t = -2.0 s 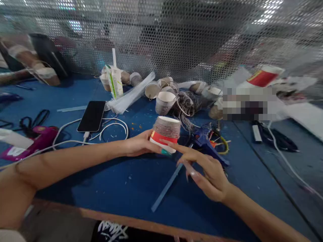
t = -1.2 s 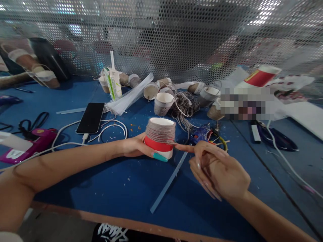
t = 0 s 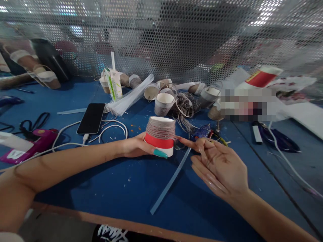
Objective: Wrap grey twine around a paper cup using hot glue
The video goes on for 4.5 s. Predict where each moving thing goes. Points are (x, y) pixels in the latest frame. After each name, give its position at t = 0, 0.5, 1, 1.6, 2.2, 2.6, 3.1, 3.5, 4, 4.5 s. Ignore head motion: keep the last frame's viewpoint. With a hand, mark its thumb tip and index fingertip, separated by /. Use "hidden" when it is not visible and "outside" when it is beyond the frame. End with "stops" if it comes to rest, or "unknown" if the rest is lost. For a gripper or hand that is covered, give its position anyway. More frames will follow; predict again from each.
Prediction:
red and white paper cup: (160, 136) (164, 137) (159, 131) (157, 128) (158, 128) (160, 132) stops
blue hot glue gun: (202, 134) (202, 134) (202, 134) (203, 143) (218, 129) (216, 155) (213, 166) (209, 169) (211, 170) (216, 170)
grey twine: (160, 129) (163, 128) (158, 123) (157, 120) (158, 121) (160, 124) stops
left hand: (160, 154)/(172, 140) (158, 151)/(174, 137) (162, 146)/(169, 131) (162, 141)/(165, 131) (163, 139)/(166, 129) (162, 146)/(169, 134) (161, 148)/(169, 136) (163, 150)/(170, 137) (162, 150)/(169, 138) (156, 149)/(168, 136)
right hand: (204, 139)/(205, 152) (209, 139)/(197, 156) (210, 130)/(220, 132) (206, 150)/(208, 146) (207, 134)/(211, 136) (201, 159)/(198, 157) (191, 161)/(194, 164) (192, 162)/(196, 168) (192, 161)/(202, 171) (196, 162)/(204, 172)

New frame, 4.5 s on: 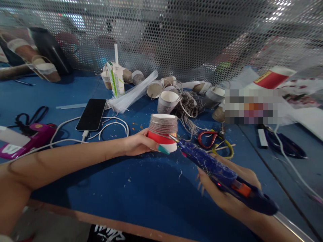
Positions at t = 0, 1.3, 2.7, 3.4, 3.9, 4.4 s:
red and white paper cup: (163, 133) (160, 131) (162, 130) (162, 129) (160, 123) (162, 129)
blue hot glue gun: (225, 176) (213, 157) (215, 149) stops
grey twine: (164, 125) (160, 121) (163, 119) (163, 118) (160, 113) (163, 119)
left hand: (159, 150)/(172, 137) (151, 143)/(170, 131) (148, 138)/(173, 136) (148, 135)/(172, 133) (148, 127)/(174, 130) (152, 139)/(174, 134)
right hand: (200, 165)/(210, 176) (201, 153)/(208, 161) (242, 138)/(219, 144) (181, 147)/(181, 138) (218, 128)/(215, 131) (226, 147)/(210, 142)

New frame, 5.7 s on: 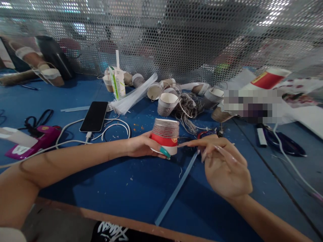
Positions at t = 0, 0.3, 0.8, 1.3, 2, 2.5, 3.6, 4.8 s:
left hand: (162, 151)/(174, 140) (165, 152)/(175, 138) (166, 153)/(175, 137) (164, 154)/(175, 139) (162, 151)/(175, 137) (161, 153)/(176, 138) (163, 152)/(175, 141) (169, 153)/(174, 138)
right hand: (216, 146)/(205, 157) (204, 157)/(188, 163) (208, 155)/(192, 163) (200, 160)/(186, 162) (194, 169)/(181, 169) (215, 149)/(202, 161) (212, 163)/(198, 170) (199, 167)/(183, 164)

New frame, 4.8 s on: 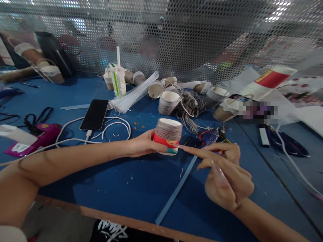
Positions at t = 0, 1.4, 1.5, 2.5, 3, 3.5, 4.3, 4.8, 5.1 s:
red and white paper cup: (168, 136) (167, 137) (167, 137) (162, 127) (163, 128) (163, 129) (165, 131) stops
blue hot glue gun: (209, 139) (209, 139) (209, 139) (210, 144) (212, 139) (215, 144) (226, 164) (210, 170) (211, 170)
grey twine: (169, 130) (168, 129) (168, 129) (164, 119) (164, 119) (164, 120) (166, 122) stops
left hand: (171, 152)/(175, 138) (165, 156)/(178, 142) (165, 156)/(178, 142) (162, 139)/(168, 131) (164, 140)/(171, 132) (164, 140)/(172, 133) (167, 144)/(172, 134) (168, 145)/(172, 134) (168, 147)/(172, 134)
right hand: (201, 167)/(185, 163) (202, 172)/(190, 174) (201, 172)/(189, 174) (211, 156)/(215, 151) (214, 144)/(216, 139) unknown

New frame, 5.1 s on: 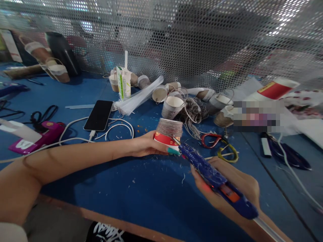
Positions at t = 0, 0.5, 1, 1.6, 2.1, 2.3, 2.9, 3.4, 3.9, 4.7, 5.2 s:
blue hot glue gun: (215, 179) (215, 180) (218, 182) (222, 183) (224, 182) (225, 183) (227, 182) (228, 181) (226, 179) (219, 146) (212, 151)
left hand: (172, 152)/(175, 139) (171, 153)/(176, 141) (169, 153)/(177, 140) (168, 153)/(177, 142) (166, 152)/(175, 139) (165, 151)/(175, 138) (165, 152)/(176, 139) (164, 150)/(175, 138) (162, 147)/(175, 137) (165, 146)/(174, 136) (167, 147)/(174, 136)
right hand: (195, 170)/(201, 174) (195, 170)/(203, 177) (197, 170)/(205, 179) (201, 169)/(210, 181) (203, 168)/(211, 181) (205, 168)/(212, 182) (207, 167)/(214, 185) (208, 167)/(216, 185) (207, 167)/(218, 186) (210, 151)/(220, 153) (201, 150)/(207, 139)

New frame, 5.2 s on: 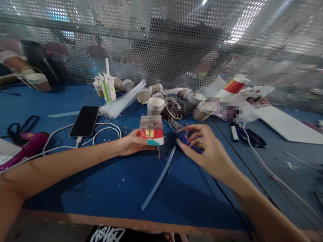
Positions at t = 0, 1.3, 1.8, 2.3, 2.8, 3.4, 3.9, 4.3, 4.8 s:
left hand: (151, 141)/(158, 132) (154, 141)/(157, 132) (157, 145)/(159, 137) (155, 144)/(160, 137) (147, 131)/(157, 135) (151, 133)/(156, 133) (154, 138)/(159, 135) (153, 141)/(161, 136) (157, 148)/(164, 138)
right hand: (180, 141)/(185, 131) (186, 138)/(184, 129) (168, 147)/(166, 152) (176, 142)/(171, 152) (190, 140)/(192, 130) (186, 144)/(198, 134) (179, 154)/(185, 152) (178, 160)/(180, 154) (182, 153)/(186, 145)

